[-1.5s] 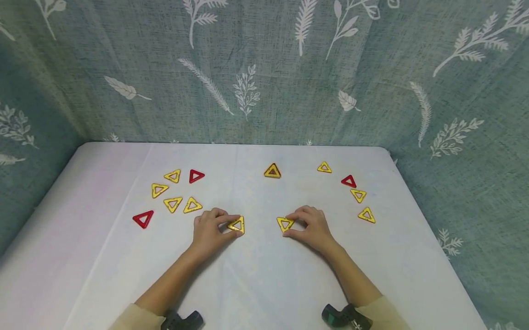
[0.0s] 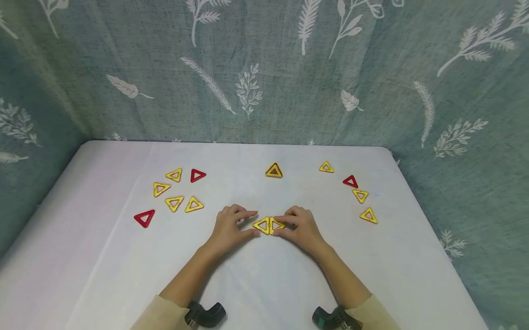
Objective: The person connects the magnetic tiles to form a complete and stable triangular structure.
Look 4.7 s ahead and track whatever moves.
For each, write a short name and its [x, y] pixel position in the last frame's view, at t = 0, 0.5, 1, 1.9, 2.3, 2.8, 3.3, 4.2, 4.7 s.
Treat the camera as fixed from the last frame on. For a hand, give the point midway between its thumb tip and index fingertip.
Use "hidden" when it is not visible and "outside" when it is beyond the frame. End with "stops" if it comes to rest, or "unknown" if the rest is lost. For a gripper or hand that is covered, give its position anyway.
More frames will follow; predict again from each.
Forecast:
yellow triangular magnetic tile: [194, 204] [194, 204] [194, 204] [199, 206] [210, 210] [238, 214] [245, 217] [252, 226] [257, 230]
left hand: [251, 222] [220, 215] [189, 201] [193, 206] [205, 210] [233, 214] [240, 216] [247, 224] [252, 228]

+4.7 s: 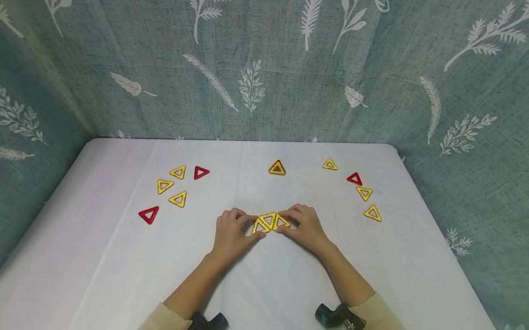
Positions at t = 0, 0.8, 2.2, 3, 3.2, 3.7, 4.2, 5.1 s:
yellow triangular magnetic tile with red back: [179, 200] [179, 200] [181, 199] [202, 199] [211, 199] [227, 201] [247, 205] [259, 218]
left hand: [255, 226] [224, 223] [170, 201] [190, 199] [199, 201] [217, 200] [237, 203] [250, 215]

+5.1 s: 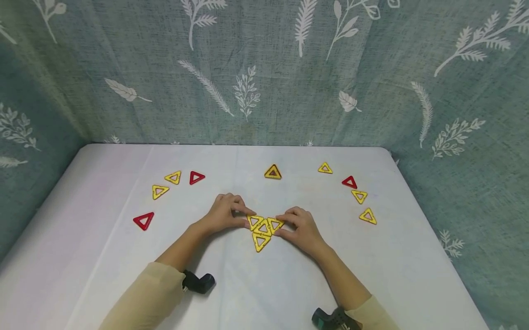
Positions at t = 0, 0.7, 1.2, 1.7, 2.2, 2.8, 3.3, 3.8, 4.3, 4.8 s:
yellow triangular magnetic tile: [260, 241] [269, 234] [268, 234] [265, 238] [261, 237] [262, 237] [262, 237] [264, 238] [273, 237] [278, 233]
yellow triangular magnetic tile with red back: [255, 222] [256, 219] [257, 217] [257, 218] [259, 216] [262, 219] [263, 220] [263, 221] [262, 225] [263, 230]
left hand: [247, 219] [247, 218] [246, 216] [245, 218] [249, 223] [251, 223] [251, 224] [253, 225] [254, 223] [254, 228]
right hand: [268, 225] [273, 215] [274, 217] [274, 219] [273, 223] [268, 225] [266, 226] [265, 224] [261, 232] [266, 232]

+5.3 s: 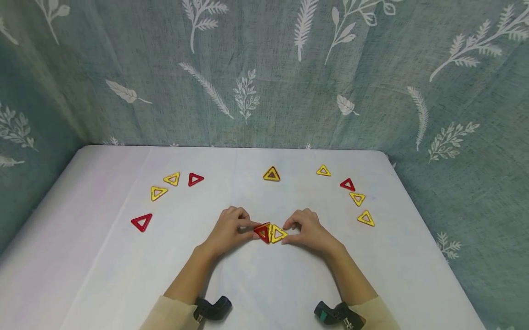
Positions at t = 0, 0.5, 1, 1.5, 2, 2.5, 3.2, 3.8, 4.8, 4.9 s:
yellow triangular magnetic tile with red back: [263, 233] [263, 232] [264, 233] [265, 233] [265, 228] [266, 216] [272, 192] stops
left hand: [253, 230] [252, 231] [253, 231] [253, 231] [253, 228] [254, 217] [260, 194] [258, 190] [209, 209] [204, 210]
right hand: [276, 234] [275, 232] [267, 229] [263, 232] [264, 229] [265, 218] [269, 194] [270, 190] [291, 206] [294, 207]

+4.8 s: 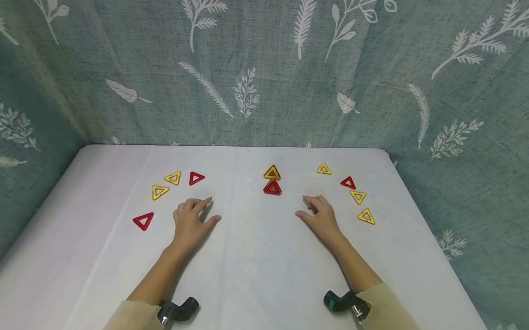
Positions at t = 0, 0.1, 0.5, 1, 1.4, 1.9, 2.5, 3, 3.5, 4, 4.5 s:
red triangular magnetic tile: [144, 221] [144, 221] [144, 221] [144, 221] [144, 221] [151, 221] [168, 222] [190, 224] [211, 219] [234, 221] [254, 225]
yellow triangular magnetic tile: [366, 216] [366, 216] [366, 216] [366, 216] [366, 216] [366, 217] [359, 218] [348, 219] [335, 218] [324, 219] [306, 223]
left hand: [210, 208] [204, 209] [174, 224] [137, 230] [129, 223] [142, 222] [157, 224] [180, 224] [203, 219] [225, 221] [246, 223]
right hand: [291, 204] [294, 206] [307, 214] [328, 223] [349, 225] [360, 215] [353, 216] [343, 218] [330, 218] [318, 219] [299, 223]

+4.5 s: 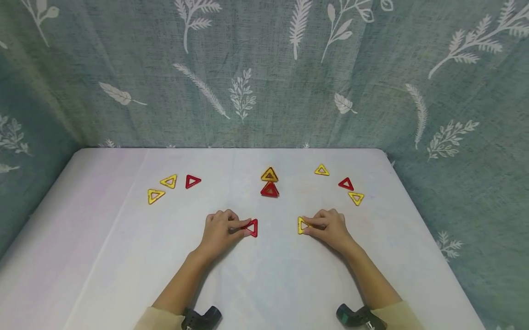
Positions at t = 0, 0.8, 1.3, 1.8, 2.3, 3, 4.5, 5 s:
red triangular magnetic tile: [251, 227] [265, 229] [265, 229] [265, 231] stops
yellow triangular magnetic tile: [303, 225] [280, 229] [277, 228] [276, 231] [277, 231] [275, 231] [276, 236] [274, 239]
yellow triangular magnetic tile: [356, 198] [356, 198] [356, 198] [356, 198] [356, 198] [356, 198] [349, 201] [332, 210]
left hand: [243, 226] [257, 226] [257, 228] stops
right hand: [296, 224] [274, 227] [270, 228] [276, 226] [300, 215] [342, 209] [343, 200] [325, 208]

